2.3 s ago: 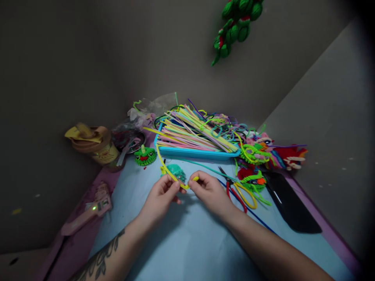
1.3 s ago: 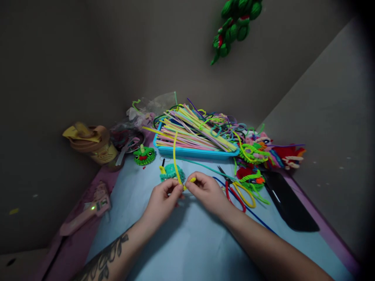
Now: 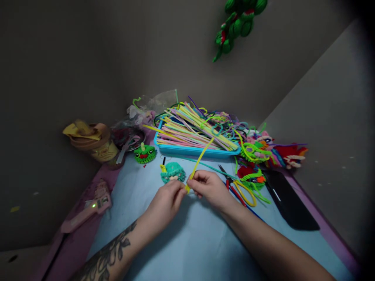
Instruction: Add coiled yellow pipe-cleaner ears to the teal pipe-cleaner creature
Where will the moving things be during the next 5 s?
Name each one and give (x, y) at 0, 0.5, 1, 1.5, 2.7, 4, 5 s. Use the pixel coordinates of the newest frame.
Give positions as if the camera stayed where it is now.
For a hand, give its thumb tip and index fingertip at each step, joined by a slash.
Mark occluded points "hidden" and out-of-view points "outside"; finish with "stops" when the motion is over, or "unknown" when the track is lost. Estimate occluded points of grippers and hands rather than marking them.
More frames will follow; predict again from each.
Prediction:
yellow pipe cleaner: (192, 176) (194, 175) (192, 178) (193, 173) (185, 180) (203, 153) (199, 134)
left hand: (185, 190)/(185, 198) (188, 188)/(186, 195) (187, 191)/(186, 198) (191, 191)/(183, 186) (183, 187)/(183, 192) (209, 149)/(205, 156) (200, 130)/(197, 138)
right hand: (186, 181)/(192, 187) (189, 178)/(193, 183) (189, 177)/(193, 183) (185, 184)/(191, 190) (197, 183)/(190, 179) (209, 145)/(207, 151) (205, 136)/(204, 135)

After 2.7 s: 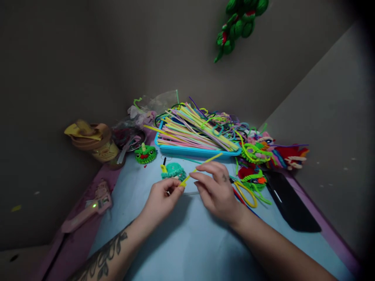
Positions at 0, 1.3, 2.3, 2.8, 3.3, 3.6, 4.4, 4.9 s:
yellow pipe cleaner: (186, 180) (205, 154) (200, 135) (199, 133) (200, 134) (199, 139) (199, 147) (199, 144)
left hand: (184, 187)/(184, 192) (210, 150)/(207, 156) (201, 131)/(199, 138) (198, 127)/(196, 131) (200, 126)/(198, 131) (196, 129)/(193, 137) (198, 146)/(200, 146) (197, 146)/(198, 149)
right hand: (198, 183)/(191, 179) (210, 146)/(209, 152) (206, 137)/(205, 135) (202, 138)/(200, 137) (202, 138)/(199, 143) (204, 143)/(204, 149) (204, 146)/(201, 151) (204, 142)/(202, 146)

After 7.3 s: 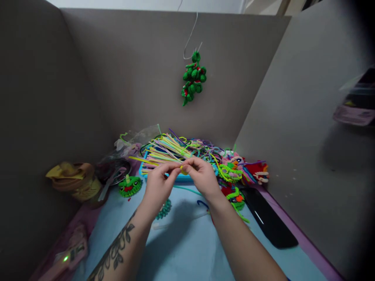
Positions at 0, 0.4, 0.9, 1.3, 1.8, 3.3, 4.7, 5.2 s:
left hand: (181, 169)/(183, 169) (178, 170)/(182, 172) (172, 164)/(173, 168) (173, 164)/(173, 167) (174, 168)/(177, 172) (174, 164)/(175, 170) (187, 174)/(184, 185) (187, 175)/(185, 186)

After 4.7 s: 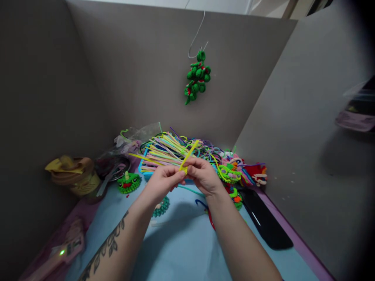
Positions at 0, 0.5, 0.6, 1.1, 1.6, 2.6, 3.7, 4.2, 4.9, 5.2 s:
left hand: (187, 172)/(184, 183) (188, 174)/(185, 185) (186, 172)/(183, 182) (183, 169)/(182, 180) (179, 171)/(173, 182) (179, 167)/(181, 172) (183, 167)/(180, 179) (184, 170)/(188, 170) (182, 168)/(183, 169) (179, 166)/(179, 169)
right hand: (188, 169)/(186, 166) (189, 167)/(187, 168) (188, 165)/(186, 165) (187, 162)/(188, 166) (185, 166)/(181, 165) (183, 161)/(182, 162) (182, 163)/(183, 164) (184, 162)/(183, 164) (186, 160)/(186, 163) (183, 161)/(182, 164)

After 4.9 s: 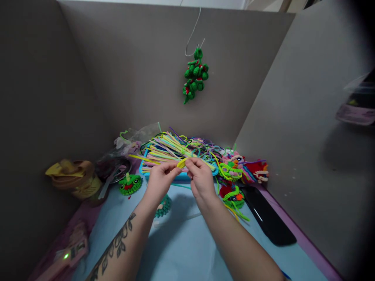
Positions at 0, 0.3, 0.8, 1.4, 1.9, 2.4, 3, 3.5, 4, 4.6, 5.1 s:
yellow pipe cleaner: (182, 163) (179, 163) (181, 165) (181, 165) (181, 164) (183, 162) (186, 162) (184, 163) (179, 180) (190, 161) (186, 161)
left hand: (182, 169)/(183, 169) (179, 166)/(179, 170) (181, 169)/(182, 173) (181, 169)/(183, 171) (182, 168)/(183, 172) (182, 167)/(183, 170) (179, 170)/(181, 169) (179, 167)/(178, 165) (181, 188)/(177, 178) (186, 170)/(187, 171) (181, 167)/(183, 171)
right hand: (186, 160)/(186, 163) (183, 161)/(182, 164) (187, 162)/(185, 168) (187, 163)/(185, 169) (185, 161)/(182, 163) (186, 160)/(180, 160) (184, 161)/(186, 170) (180, 164)/(181, 171) (177, 187)/(180, 191) (187, 160)/(187, 166) unknown

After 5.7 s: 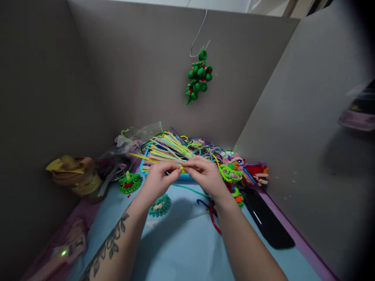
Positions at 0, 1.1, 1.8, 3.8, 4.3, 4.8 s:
yellow pipe cleaner: (182, 169) (181, 166) (47, 244) outside outside outside
pink hot glue gun: (63, 254) (63, 254) (63, 254) (63, 254) (92, 277) (103, 264)
left hand: (180, 171)/(183, 175) (179, 167)/(182, 169) (28, 257)/(44, 250) outside unknown
right hand: (186, 168)/(181, 166) (185, 165)/(182, 166) (95, 263)/(94, 270) unknown

